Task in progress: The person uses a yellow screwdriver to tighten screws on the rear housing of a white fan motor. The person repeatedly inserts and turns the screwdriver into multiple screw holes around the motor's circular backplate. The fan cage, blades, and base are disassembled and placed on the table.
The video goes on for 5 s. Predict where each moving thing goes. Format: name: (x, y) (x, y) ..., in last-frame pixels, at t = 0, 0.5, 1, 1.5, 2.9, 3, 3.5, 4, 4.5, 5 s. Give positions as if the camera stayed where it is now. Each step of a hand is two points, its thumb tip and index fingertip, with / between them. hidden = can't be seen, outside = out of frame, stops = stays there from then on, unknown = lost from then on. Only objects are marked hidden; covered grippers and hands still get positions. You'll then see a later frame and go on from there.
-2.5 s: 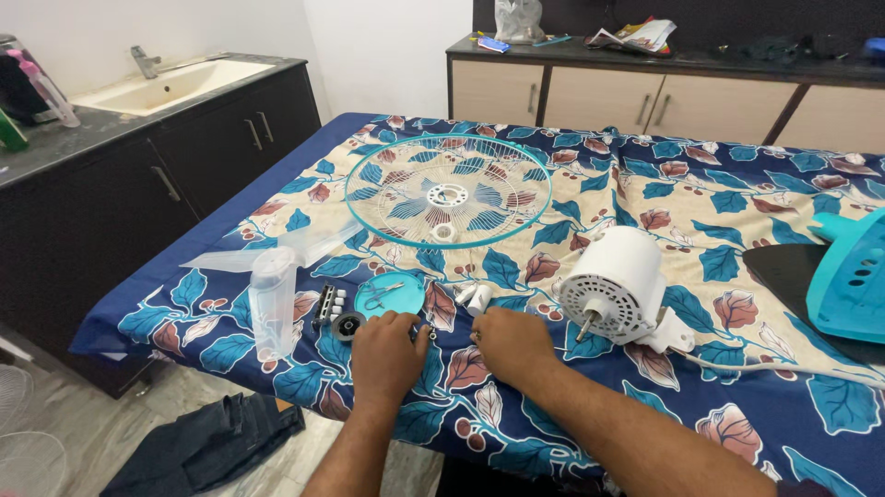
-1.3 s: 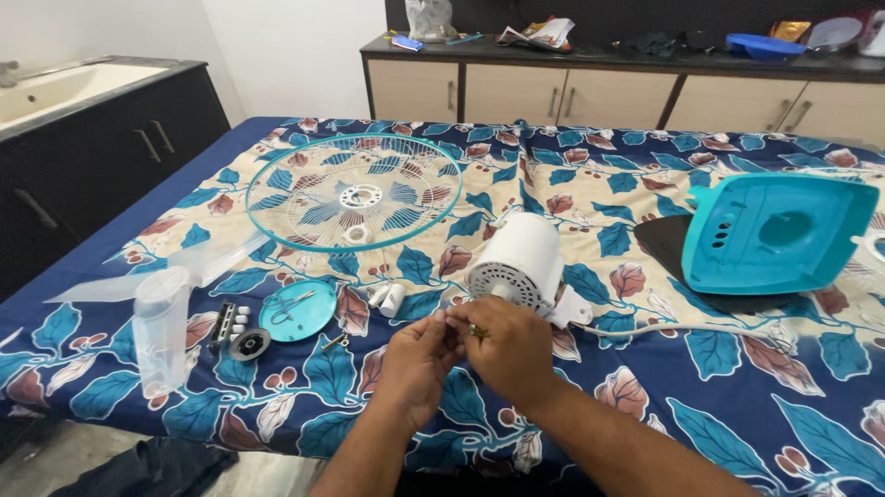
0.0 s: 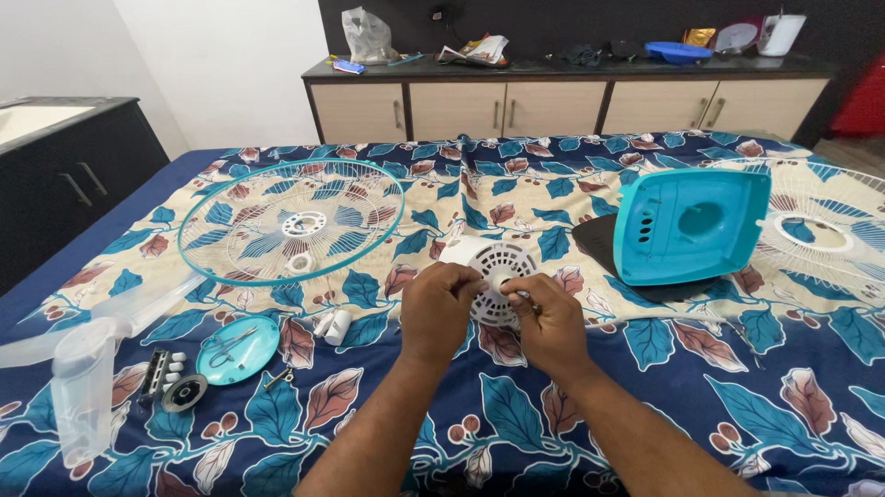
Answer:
yellow screwdriver: (526, 298) (521, 304) (508, 314) (504, 313) (499, 318) (499, 318) (519, 280) (519, 284) (571, 235) (530, 232)
left hand: (481, 285)/(475, 280) (479, 286)/(481, 272) (482, 289)/(476, 284) (473, 301)/(480, 288) (478, 290)/(468, 285) (479, 288)/(466, 284) (484, 263)/(465, 237) (515, 340)/(469, 242) (515, 343)/(485, 260) (517, 342)/(482, 256)
right hand: (508, 292)/(506, 287) (504, 299)/(505, 293) (498, 306)/(498, 299) (499, 307)/(498, 301) (498, 314)/(492, 305) (497, 313)/(493, 305) (505, 278)/(504, 274) (491, 285)/(492, 274) (573, 219)/(579, 204) (518, 226)/(538, 212)

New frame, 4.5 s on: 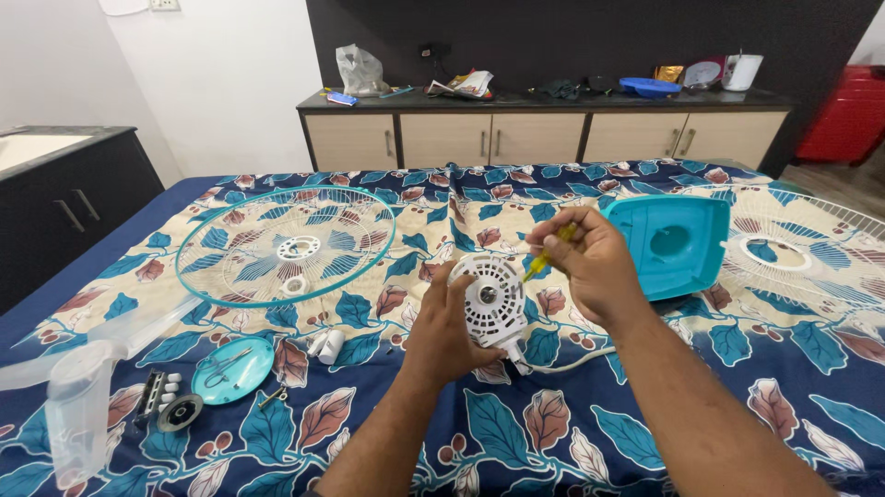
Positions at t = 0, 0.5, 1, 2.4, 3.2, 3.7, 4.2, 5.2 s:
yellow screwdriver: (548, 253) (509, 250) (508, 255) (492, 254) (483, 261) (493, 258) (491, 251) (504, 257)
right hand: (549, 238)/(554, 225) (499, 244)/(516, 232) (483, 265)/(509, 233) (503, 254)/(499, 237) (484, 254)/(492, 243) (492, 247)/(507, 241) (504, 248)/(501, 233) (481, 260)/(509, 249)

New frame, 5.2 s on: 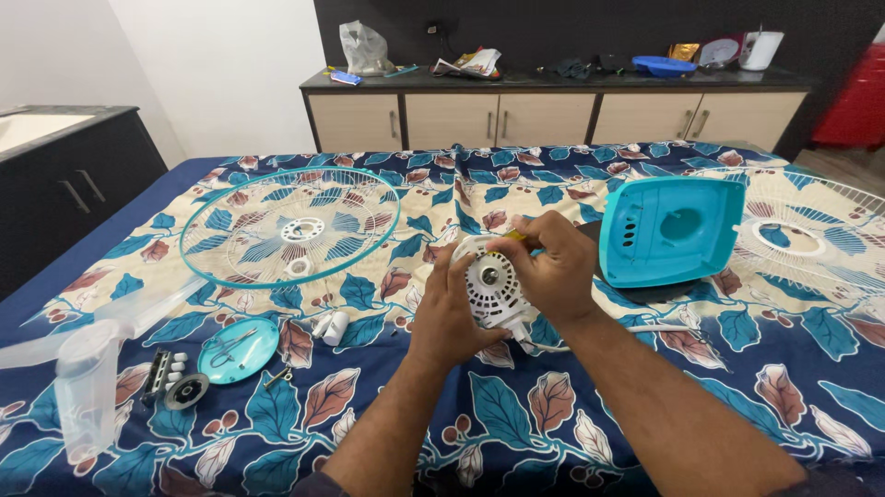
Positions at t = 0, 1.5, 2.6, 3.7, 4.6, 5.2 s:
yellow screwdriver: (512, 239) (492, 244) (494, 244) (489, 248) (497, 242) (578, 228)
left hand: (508, 336)/(470, 253) (498, 331)/(476, 254) (496, 327)/(474, 251) (494, 328)/(472, 252) (496, 330)/(474, 252) (482, 336)/(445, 257)
right hand: (488, 242)/(517, 231) (487, 247)/(488, 225) (493, 239)/(500, 224) (491, 246)/(492, 231) (489, 251)/(499, 230) (563, 221)/(566, 216)

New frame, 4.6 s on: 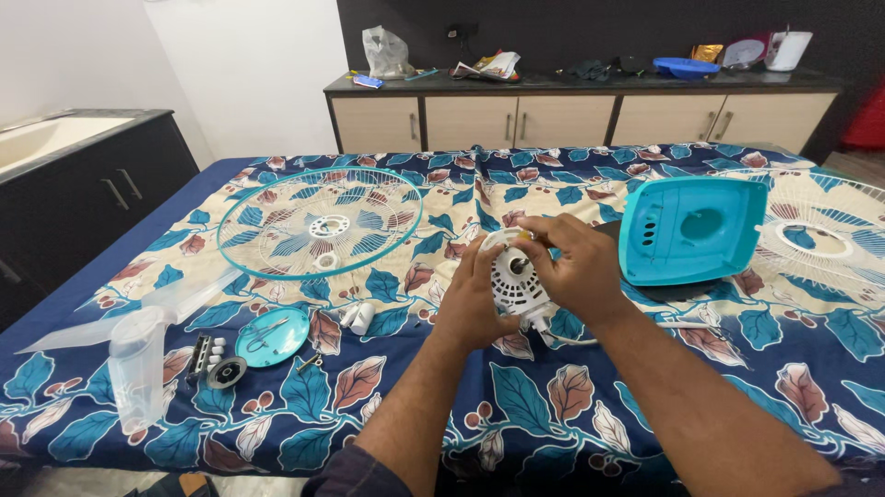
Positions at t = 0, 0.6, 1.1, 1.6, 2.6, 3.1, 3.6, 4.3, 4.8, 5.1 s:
white fan motor: (514, 273) (505, 280) (493, 287) (522, 298) (517, 301) stops
yellow screwdriver: (523, 235) (602, 222) (534, 288) hidden hidden hidden hidden hidden hidden hidden
left hand: (519, 322)/(499, 246) (505, 327)/(471, 250) (471, 302)/(463, 268) (509, 300)/(494, 270) (501, 312)/(495, 268) (505, 311)/(497, 272) (507, 302)/(499, 270) (504, 309)/(496, 271) (510, 304)/(500, 271) (505, 305)/(483, 261)
right hand: (515, 244)/(525, 224) (587, 216)/(590, 211) (510, 287)/(519, 255) (557, 270)/(533, 282) (513, 348)/(539, 258) (505, 331)/(535, 272) (507, 323)/(537, 271) (507, 332)/(537, 268) (521, 322)/(539, 270) (514, 329)/(534, 270)

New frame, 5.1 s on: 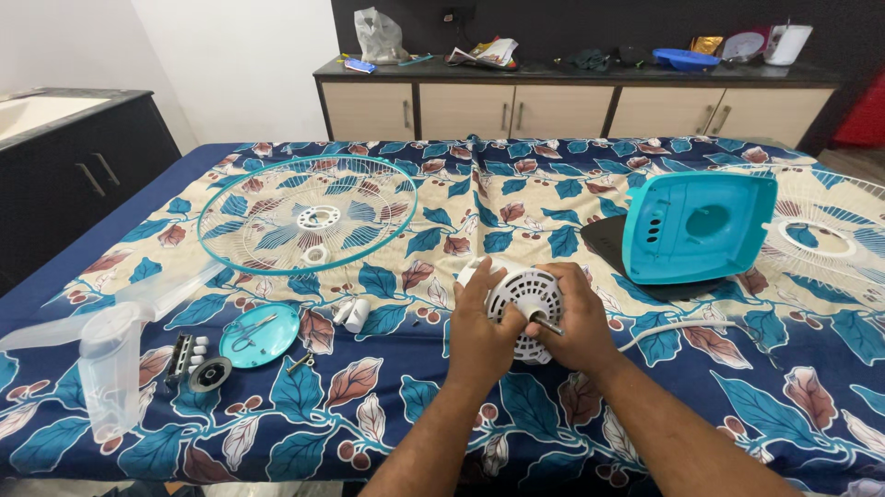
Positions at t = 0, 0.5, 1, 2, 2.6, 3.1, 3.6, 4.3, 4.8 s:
white fan motor: (520, 305) (523, 301) (521, 303) (517, 304) (521, 304) (521, 297) (506, 288) stops
yellow screwdriver: hidden (584, 293) (564, 275) (542, 291) (539, 298) (571, 284) (556, 317) (552, 324) (552, 324)
left hand: (511, 307)/(489, 260) (506, 304)/(498, 269) (502, 300)/(497, 266) (501, 294)/(497, 262) (497, 294)/(496, 262) (490, 290)/(494, 259) (467, 303)/(457, 282) (480, 312)/(472, 306) (473, 309)/(467, 305)
right hand: (521, 332)/(541, 270) (579, 302)/(559, 257) (562, 274)/(584, 252) (546, 292)/(545, 267) (529, 314)/(553, 290) (575, 281)/(602, 269) (533, 320)/(551, 294) (524, 331)/(541, 306) (526, 331)/(541, 307)

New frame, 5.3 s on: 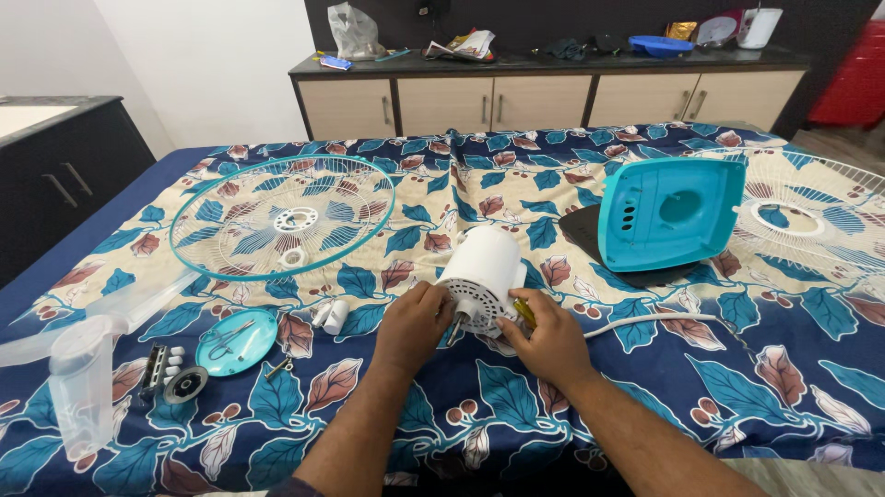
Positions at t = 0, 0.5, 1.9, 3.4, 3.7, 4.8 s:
white fan motor: (481, 277) (480, 278) (503, 271) (491, 282) (491, 282) (491, 273)
yellow screwdriver: (524, 313) (524, 314) (539, 264) (518, 291) (518, 291) (525, 249)
left hand: (451, 304)/(444, 298) (448, 312)/(442, 301) (483, 301)/(473, 296) (470, 302)/(462, 304) (471, 301)/(464, 300) (481, 283)/(456, 259)
right hand: (498, 321)/(513, 295) (499, 323)/(513, 296) (512, 265)/(512, 257) (491, 294)/(493, 282) (490, 293)/(492, 281) (495, 254)/(492, 251)

